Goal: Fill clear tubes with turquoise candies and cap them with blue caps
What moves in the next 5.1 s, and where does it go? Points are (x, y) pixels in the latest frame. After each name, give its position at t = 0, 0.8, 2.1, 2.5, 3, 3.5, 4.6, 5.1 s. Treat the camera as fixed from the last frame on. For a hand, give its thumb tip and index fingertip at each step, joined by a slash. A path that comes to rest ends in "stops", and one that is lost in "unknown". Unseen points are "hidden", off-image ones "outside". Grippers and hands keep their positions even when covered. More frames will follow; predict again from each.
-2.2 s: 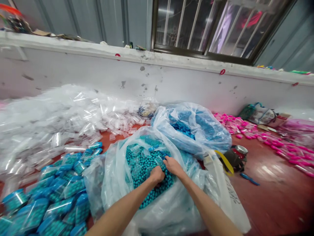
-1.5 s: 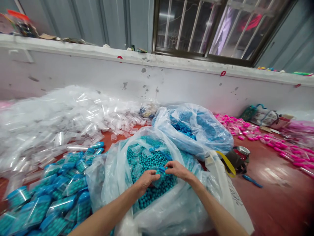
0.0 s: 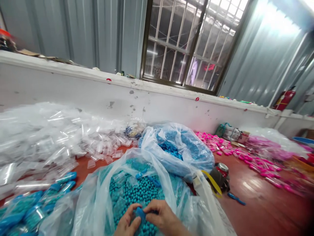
clear candy tube: (136, 222) outside (137, 235) (131, 235) outside outside outside outside
blue cap: (140, 214) (137, 218) (136, 216) (133, 217) (133, 221) (132, 220) (98, 218) (63, 222)
left hand: (143, 217)/(142, 209) (144, 220)/(142, 210) (141, 219)/(139, 212) (136, 224)/(135, 211) (136, 224)/(137, 214) (136, 221)/(135, 216) (102, 220)/(101, 207) (67, 229)/(69, 210)
right hand: (145, 217)/(144, 215) outside/(134, 208) outside/(136, 209) (138, 226)/(133, 215) outside/(132, 216) outside/(133, 209) outside/(132, 206) (139, 223)/(135, 211)

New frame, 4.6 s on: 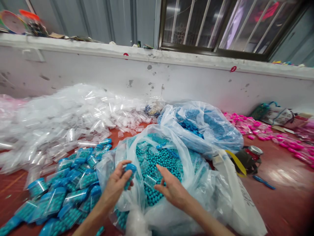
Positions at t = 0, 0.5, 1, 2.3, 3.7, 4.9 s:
clear candy tube: (128, 180) (105, 178) (139, 185) (143, 195) (175, 193) (271, 218)
blue cap: (130, 168) (108, 167) (139, 172) (142, 179) (178, 185) (278, 214)
left hand: (133, 170)/(131, 163) (111, 171)/(111, 160) (143, 176)/(141, 166) (145, 185)/(144, 170) (181, 192)/(182, 185) (281, 221)/(283, 222)
right hand: (157, 187)/(155, 166) (161, 178)/(157, 170) (136, 197)/(138, 165) (141, 216)/(144, 170) (182, 197)/(176, 181) outside/(305, 219)

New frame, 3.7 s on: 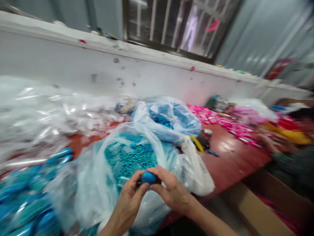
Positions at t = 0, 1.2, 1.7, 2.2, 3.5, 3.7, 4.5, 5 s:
clear candy tube: (147, 186) (219, 180) (219, 180) (220, 175) (217, 173) (217, 173) (219, 173) (190, 180)
blue cap: (149, 178) (223, 176) (223, 175) (219, 169) (219, 167) (219, 167) (218, 162) (188, 168)
left hand: (151, 182)/(153, 177) (224, 180)/(226, 180) (225, 180)/(226, 180) (225, 175)/(220, 172) (223, 177)/(223, 176) (222, 173)/(221, 171) (227, 172)/(217, 156) (195, 177)/(191, 162)
right hand: (153, 187)/(146, 174) (240, 171)/(235, 173) (240, 157)/(241, 170) (271, 167)/(265, 179) (230, 152)/(231, 163) (253, 156)/(245, 163) unknown

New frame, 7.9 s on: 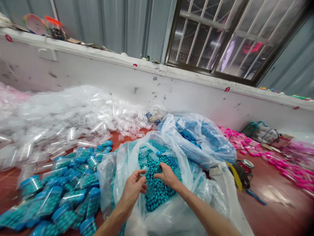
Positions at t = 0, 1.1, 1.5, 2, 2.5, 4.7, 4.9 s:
clear candy tube: hidden (156, 184) (158, 187) (158, 190) (162, 192) hidden hidden
blue cap: (173, 161) (169, 175) (162, 178) (161, 179) (165, 182) hidden hidden
left hand: (149, 175)/(147, 172) (162, 177)/(159, 174) (164, 182)/(162, 179) (163, 182)/(162, 175) (167, 183)/(164, 178) (152, 191)/(157, 187) (159, 196)/(158, 198)
right hand: (155, 174)/(159, 170) (172, 179)/(167, 176) (165, 178)/(163, 175) (165, 182)/(159, 184) (168, 177)/(166, 173) (159, 192)/(157, 186) (164, 178)/(161, 176)

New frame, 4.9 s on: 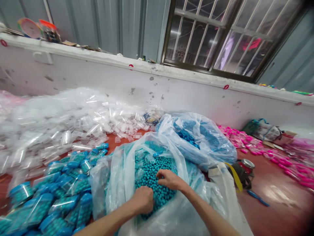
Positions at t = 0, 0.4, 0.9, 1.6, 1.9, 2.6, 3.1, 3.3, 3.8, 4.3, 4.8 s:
clear candy tube: hidden (161, 184) (168, 177) (161, 179) (159, 184) (158, 188) (156, 190) (156, 190) (157, 194) (145, 190) hidden
blue cap: (156, 155) (158, 152) (175, 163) (165, 168) (161, 174) (161, 177) (160, 180) (159, 180) (158, 181) (149, 180) hidden
left hand: (154, 201)/(153, 204) (164, 184)/(162, 187) (169, 173)/(169, 176) (166, 174)/(162, 175) (165, 178)/(163, 178) (163, 181)/(161, 175) (161, 182)/(159, 178) (163, 185)/(159, 179) (162, 183)/(160, 181) (149, 183)/(149, 176) (91, 158)/(86, 151)
right hand: (160, 182)/(157, 180) (160, 154)/(155, 154) (173, 167)/(173, 169) (169, 171)/(163, 167) (167, 179)/(161, 175) (167, 181)/(161, 179) (165, 182)/(165, 177) (165, 176)/(164, 170) (153, 203)/(155, 176) (151, 203)/(155, 171) (133, 178)/(131, 166)

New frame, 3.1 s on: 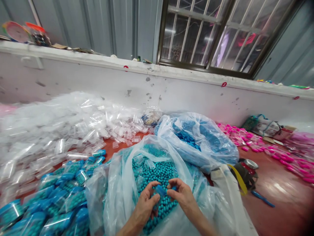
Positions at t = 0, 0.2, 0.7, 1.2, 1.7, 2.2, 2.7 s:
clear candy tube: (157, 201) (157, 200) (158, 205) (145, 203) hidden hidden hidden
blue cap: (160, 191) (160, 190) (158, 191) (148, 193) hidden hidden hidden
left hand: (161, 192)/(160, 185) (163, 194)/(160, 188) (163, 194)/(161, 189) (149, 195)/(148, 186) (84, 171)/(80, 163) (134, 194)/(141, 183) (123, 194)/(129, 190)
right hand: (166, 191)/(166, 184) (165, 184)/(165, 177) (154, 216)/(155, 184) (152, 216)/(154, 179) (132, 187)/(130, 174) (133, 176)/(134, 174) (132, 221)/(128, 212)

